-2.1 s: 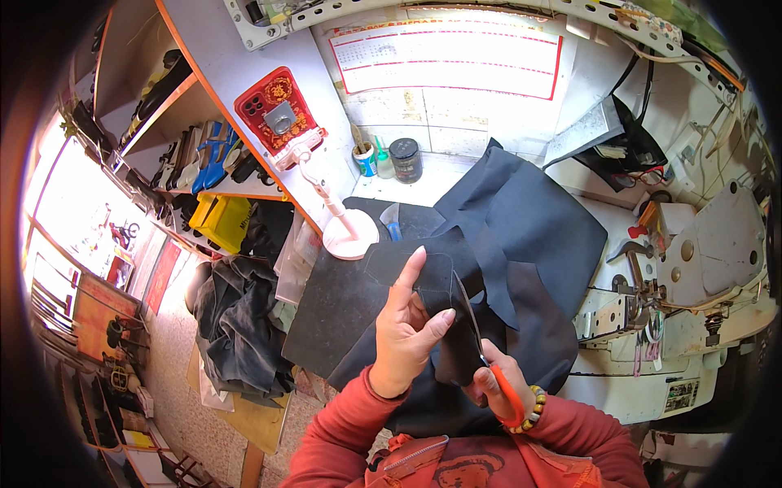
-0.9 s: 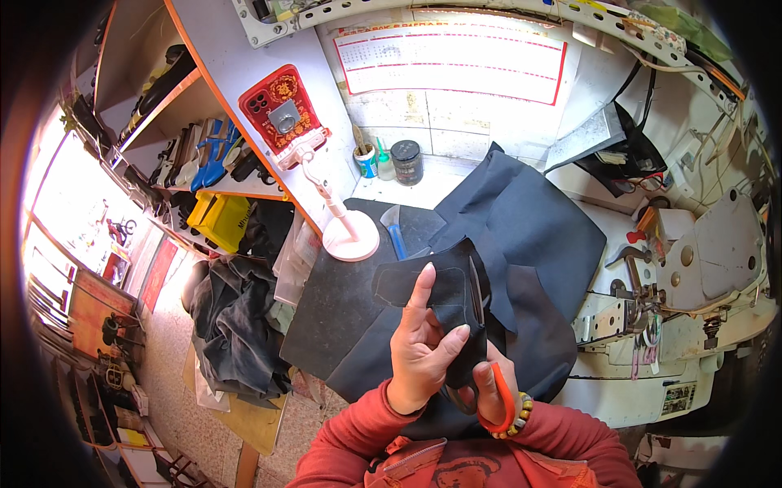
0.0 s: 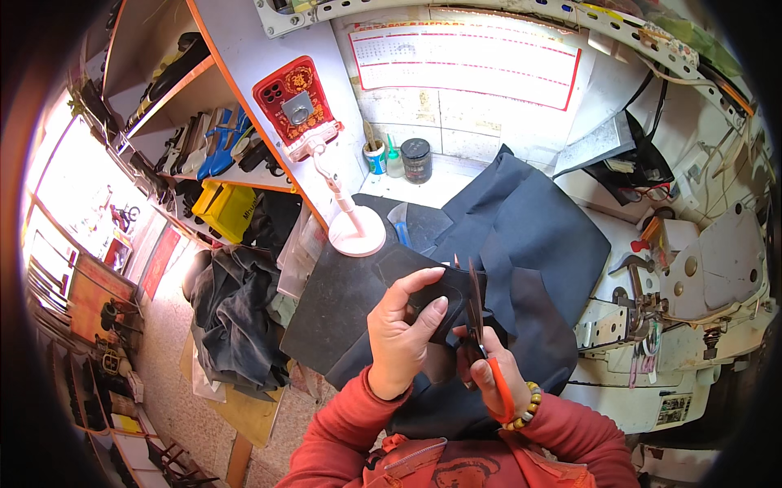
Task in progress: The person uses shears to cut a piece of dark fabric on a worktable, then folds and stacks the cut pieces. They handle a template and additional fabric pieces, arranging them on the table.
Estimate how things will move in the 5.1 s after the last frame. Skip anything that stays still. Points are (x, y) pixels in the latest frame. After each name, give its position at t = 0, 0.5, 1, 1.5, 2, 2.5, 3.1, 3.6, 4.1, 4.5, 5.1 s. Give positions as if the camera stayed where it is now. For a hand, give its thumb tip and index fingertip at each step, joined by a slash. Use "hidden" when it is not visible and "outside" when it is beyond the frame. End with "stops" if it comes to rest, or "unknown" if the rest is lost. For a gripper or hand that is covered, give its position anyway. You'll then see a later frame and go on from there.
orange-handled shears: (479, 339) (482, 345) (487, 352) (486, 346) (482, 340) (552, 389) (603, 378) (600, 369) (603, 366) (604, 360) (608, 365)
curved dark fabric cutout: (437, 283) (426, 287) (411, 290) (432, 302) (437, 320) (312, 227) (384, 274) (370, 273) stops
thin dark fabric scrap: hidden hidden hidden hidden hidden (470, 301) (470, 301) (477, 298) (405, 312) (401, 360) (398, 350)
left hand: (443, 300)/(436, 269) (436, 303)/(431, 281) (420, 310)/(420, 289) (442, 321)/(444, 298) (452, 329)/(457, 308) (323, 240)/(312, 220) (419, 282)/(408, 257) (459, 312)/(468, 301) (401, 307)/(404, 301) (419, 337)/(417, 346) (397, 339)/(392, 330)
right hand: (472, 364)/(457, 333) (472, 373)/(464, 344) (473, 385)/(474, 355) (472, 369)/(466, 344) (472, 357)/(463, 348) (534, 399)/(537, 376) (600, 392)/(619, 375) (596, 389)/(611, 373) (598, 381)/(608, 369) (599, 363)/(610, 352) (605, 398)/(616, 377)

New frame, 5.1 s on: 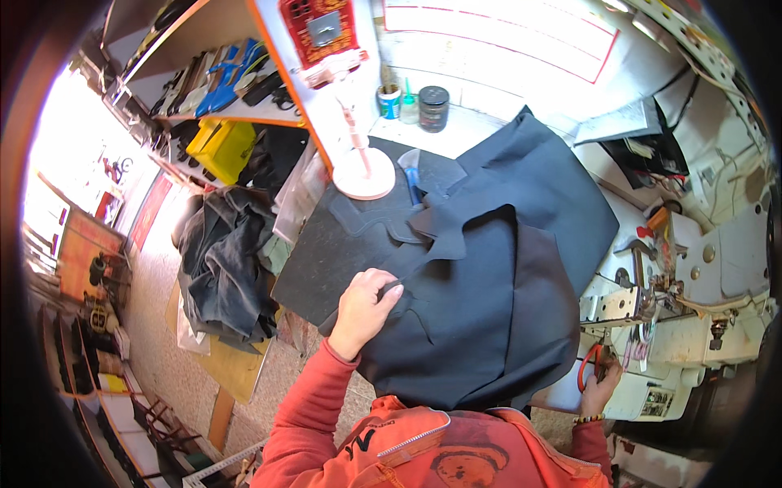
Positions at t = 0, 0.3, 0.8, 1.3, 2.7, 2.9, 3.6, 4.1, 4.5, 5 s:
orange-handled shears: (602, 345) (601, 347) (610, 377) (537, 279) (492, 267) (491, 269) (492, 258) (491, 259) (492, 265) (495, 272)
large dark fabric sheet: (499, 262) (499, 262) (496, 257) (494, 250) (508, 245) (511, 245) (512, 240) (515, 238) (517, 238) (523, 238)
left hand: (400, 291)/(395, 281) (428, 282)/(419, 252) (437, 261)/(428, 248) (472, 205)/(468, 187) (451, 242)/(444, 231) (458, 242)/(454, 236) (451, 242)/(457, 240) (453, 244)/(459, 244) stops
right hand: (596, 378)/(608, 359) (597, 377)/(611, 354) (584, 392)/(612, 373) (536, 294)/(527, 285) (496, 273)/(484, 281) (493, 277)/(485, 283) (489, 266)/(489, 277) (488, 267)/(485, 274) (487, 271)/(488, 280) (490, 279)/(494, 293)

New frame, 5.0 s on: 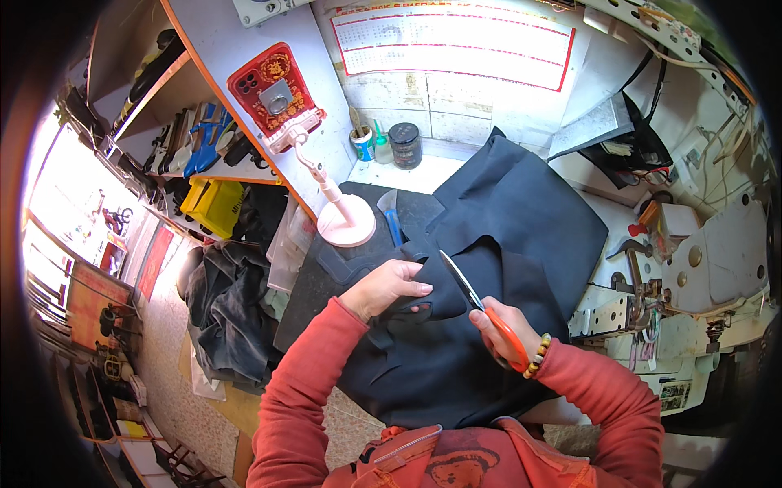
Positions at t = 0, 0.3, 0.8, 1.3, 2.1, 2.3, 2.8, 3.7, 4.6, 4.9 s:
orange-handled shears: (478, 304) (501, 305) (502, 315) (495, 327) (464, 356) (465, 359) (472, 353) (475, 359) (484, 350) (489, 343)
dark fabric cutout strip: (437, 287) (410, 274) (457, 310) (429, 303) (424, 296) (422, 296) (441, 305) (446, 314) (463, 322) (462, 316)
left hand: (431, 288)/(439, 283) (413, 277)/(421, 261) (451, 337)/(440, 309) (429, 325)/(420, 274) (432, 315)/(407, 261) (434, 313)/(405, 257) (452, 331)/(429, 263) (459, 341)/(437, 269) (470, 344)/(452, 272) (470, 343)/(451, 273)
right hand: (472, 312)/(480, 324) (496, 314)/(488, 312) (470, 348)/(481, 317) (480, 350)/(473, 327) (451, 377)/(446, 351) (452, 378)/(448, 358) (465, 375)/(454, 354) (466, 380)/(454, 352) (482, 368)/(470, 362) (496, 354)/(477, 349)

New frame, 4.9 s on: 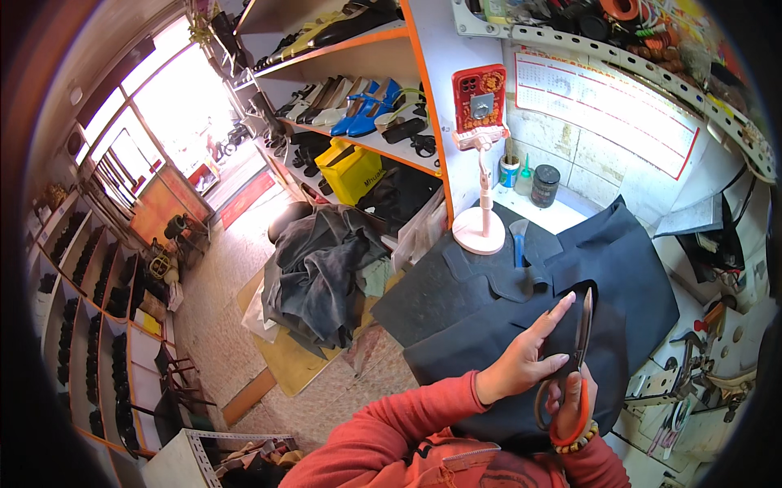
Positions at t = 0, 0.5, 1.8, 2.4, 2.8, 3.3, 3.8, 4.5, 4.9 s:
orange-handled shears: (577, 362) (648, 447) (647, 421) stops
large dark fabric sheet: (580, 320) (580, 320) (580, 320) (567, 337) (562, 338) (556, 338) (543, 347) (534, 355) (531, 356)
curved dark fabric cutout: (486, 271) (486, 271) (486, 271) (480, 263) (459, 263) stops
dark fabric cutout strip: (562, 335) (508, 338) (469, 311) stops
jagged dark fabric scrap: hidden (546, 360) (396, 342) hidden hidden hidden hidden (396, 376) (396, 376)
left hand: (560, 359)/(570, 296) (502, 353)/(515, 307) (387, 345)/(392, 327) (507, 263)/(509, 241) (478, 347)/(493, 318) (422, 316)/(412, 289) (418, 388)/(408, 368) (438, 413)/(442, 415) (434, 416)/(437, 417)
right hand: (581, 371)/(559, 369) (650, 448)/(643, 438) (611, 427)/(634, 408) (591, 439)/(617, 420) (578, 431)/(606, 403) (547, 417)/(575, 381) (540, 449)/(546, 426) (543, 420)/(527, 412) (542, 426)/(524, 422)

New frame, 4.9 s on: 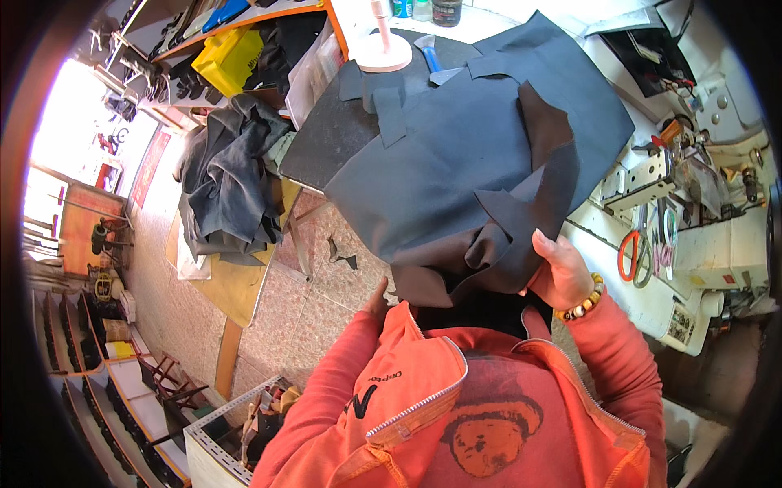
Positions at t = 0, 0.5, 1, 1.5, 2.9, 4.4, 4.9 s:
large dark fabric sheet: (483, 171) (449, 206) (402, 211) (406, 191) (502, 130) (488, 144) (479, 149)
left hand: (399, 284)/(403, 285) (266, 353)/(244, 353) unknown
right hand: (539, 225)/(511, 228) (518, 204)/(490, 207) (481, 298)/(482, 233) (443, 307)/(439, 302) (591, 142)/(584, 142) (583, 151)/(603, 144) (570, 154)/(585, 149)

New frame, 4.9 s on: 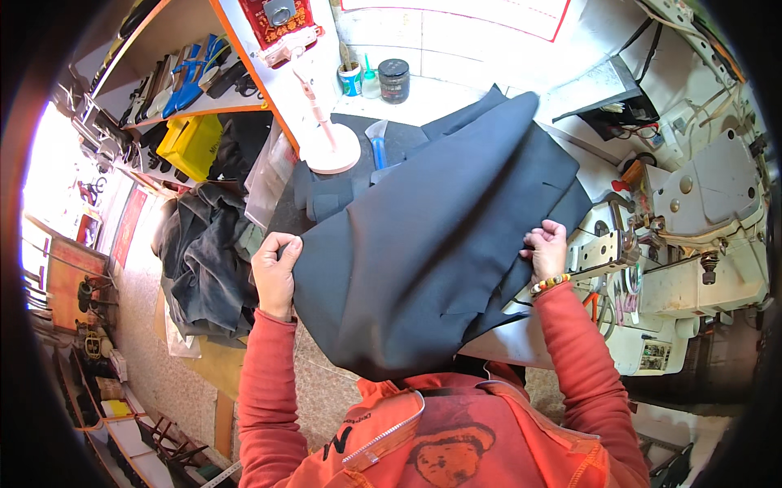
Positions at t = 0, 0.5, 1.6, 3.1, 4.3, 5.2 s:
large dark fabric sheet: (434, 238) (434, 232) (433, 224) (520, 149) (258, 332) (251, 363)
left hand: (300, 240)/(299, 246) (298, 237)/(295, 245) (348, 335)/(351, 305) (476, 185)/(499, 182) (372, 266)/(371, 245) (132, 291)/(145, 265)
right hand: (524, 231)/(540, 220) (526, 211)/(541, 216) (443, 242)/(437, 201) (554, 275)/(564, 227) outside (413, 260)/(410, 273)

